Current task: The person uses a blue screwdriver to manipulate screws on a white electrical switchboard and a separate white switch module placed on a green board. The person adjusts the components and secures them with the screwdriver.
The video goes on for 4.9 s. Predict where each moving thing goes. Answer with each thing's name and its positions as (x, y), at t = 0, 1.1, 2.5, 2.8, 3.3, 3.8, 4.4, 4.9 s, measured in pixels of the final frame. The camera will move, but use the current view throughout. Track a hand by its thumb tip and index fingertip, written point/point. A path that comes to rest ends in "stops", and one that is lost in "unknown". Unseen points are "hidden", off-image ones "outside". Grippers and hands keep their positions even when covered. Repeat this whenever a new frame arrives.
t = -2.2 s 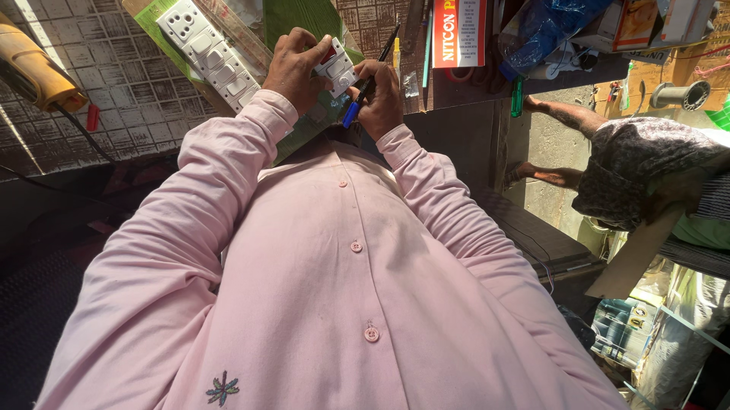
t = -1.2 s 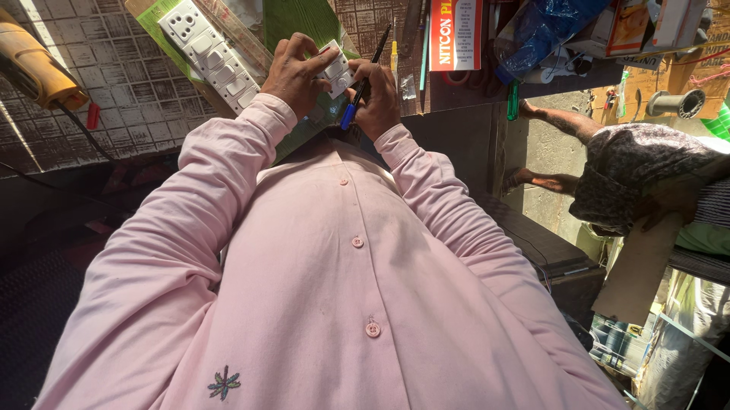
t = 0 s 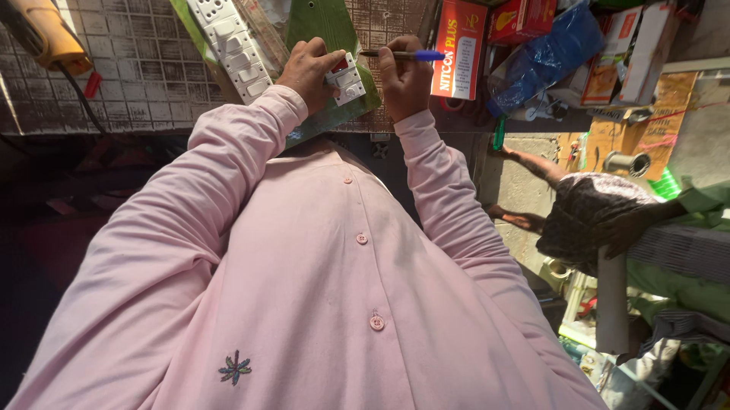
black pen with blue cap: (405, 55) (365, 47) (340, 59) (364, 47) (384, 59) (375, 60) (389, 72) (382, 73)
left hand: (334, 96)/(345, 53) (339, 91)/(340, 17) (339, 86)/(336, 10) (336, 92)/(337, 15) (337, 92)/(340, 23) (337, 91)/(341, 28) stops
right hand: (383, 50)/(388, 50) (351, 51)/(358, 47) (323, 63)/(330, 57) (346, 53)/(351, 50) (363, 62)/(370, 59) (356, 62)/(362, 58) (368, 74)/(375, 71) (363, 77)/(369, 73)

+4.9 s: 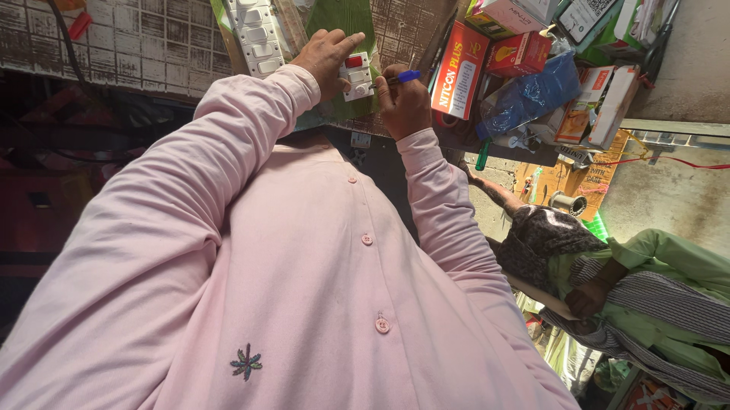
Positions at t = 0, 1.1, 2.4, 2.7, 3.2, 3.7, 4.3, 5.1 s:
black pen with blue cap: (398, 79) (403, 83) (377, 95) (376, 92) (374, 96) (397, 73) (375, 73) (445, 78)
left hand: (345, 88)/(363, 30) (347, 86)/(364, 34) (349, 87)/(358, 55) (348, 85)/(354, 58) (348, 91)/(356, 56) (350, 91)/(362, 35) stops
right hand: (379, 80)/(385, 76) (382, 79)/(388, 78) (368, 96)/(373, 80) (368, 94)/(371, 80) (372, 94)/(371, 78) (375, 70)/(378, 70) (356, 71)/(363, 69) (419, 62)/(417, 61)

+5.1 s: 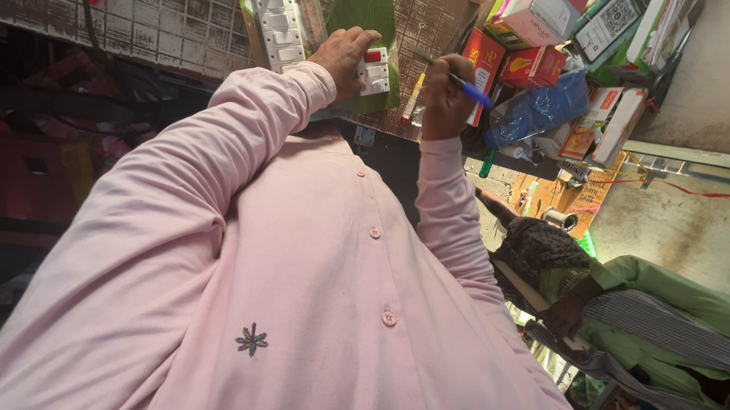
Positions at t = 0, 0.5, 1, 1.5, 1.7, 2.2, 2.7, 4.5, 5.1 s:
black pen with blue cap: (459, 82) (415, 167) (412, 111) (428, 149) (410, 145) (423, 103) (433, 65) (445, 100) (445, 100)
white switch module with red indicator: (374, 71) (380, 77) (383, 85) outside outside outside outside outside outside
left hand: (359, 85)/(378, 34) (368, 101)/(377, 48) (372, 100)/(382, 62) outside outside outside (189, 3)/outside outside (258, 47)/(238, 8)
right hand: (435, 64)/(433, 62) (403, 159)/(408, 151) (397, 105)/(407, 93) (411, 140)/(418, 134) (393, 140)/(407, 132) (407, 88)/(429, 84) (418, 51)/(439, 37) (411, 123)/(427, 114) (368, 113)/(390, 103)

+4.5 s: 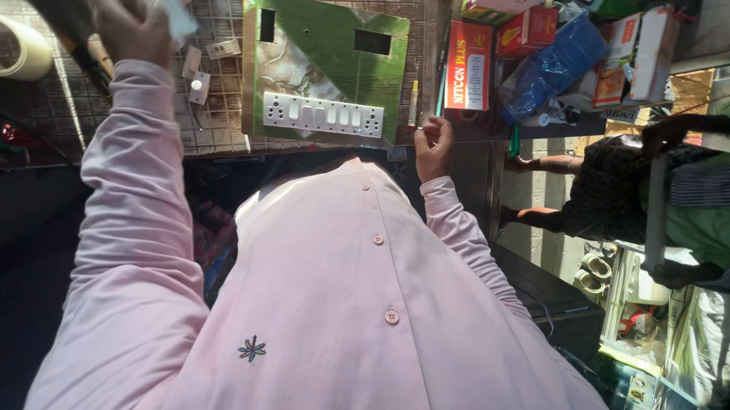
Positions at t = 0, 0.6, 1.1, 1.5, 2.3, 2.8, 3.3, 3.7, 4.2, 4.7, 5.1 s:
black pen with blue cap: (440, 93) (440, 93) (440, 93) (440, 93) (440, 93) (440, 93) hidden hidden hidden (461, 46) (502, 72)
row of white switches and sockets: (323, 115) (323, 115) (340, 121) (345, 121) (344, 117) (353, 117) (448, 63) (440, 38) (419, 48) (410, 49) (406, 51)
small white module with blue label: (178, 20) (196, 60) stops
left hand: (153, 10)/(135, 9) (268, 113)/(245, 90) (313, 135)/(280, 117) (307, 125)/(282, 109) (327, 120)/(306, 104) (349, 113)/(340, 95) (439, 58)/(441, 18) (422, 40)/(413, 7) (397, 85)/(398, 81) (399, 96)/(398, 97) (407, 95)/(405, 98)
right hand: (416, 128)/(428, 114) (375, 132)/(393, 117) (377, 110)/(398, 100) (387, 101)/(399, 98) (366, 110)/(371, 91) (358, 105)/(356, 87) (439, 35)/(446, 19) (419, 52)/(440, 3) (436, 39)/(452, 3) (464, 33)/(462, 13) (489, 44)/(488, 46)

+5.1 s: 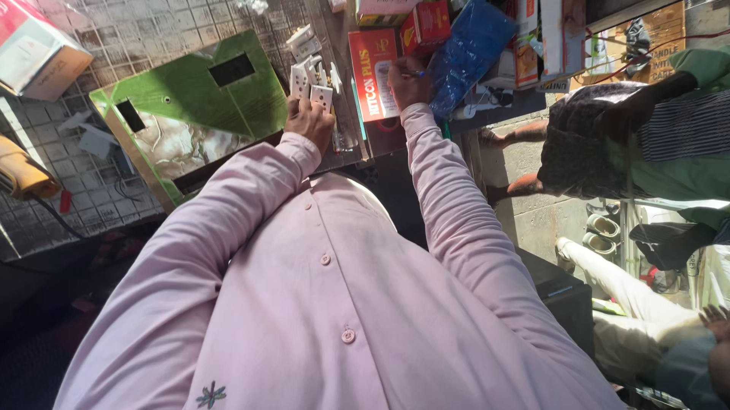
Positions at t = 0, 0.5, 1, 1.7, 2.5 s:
black pen with blue cap: (411, 75) (408, 64) (274, 80) (380, 99) (335, 189)
left hand: (325, 119)/(326, 121) (328, 125)/(334, 120) (244, 57)/(232, 51) (230, 84)/(236, 80) (311, 183)/(313, 175)
right hand: (385, 54)/(385, 55) (389, 50)/(389, 55) (368, 80)/(360, 63) (400, 111)/(404, 91) (343, 184)/(334, 205)

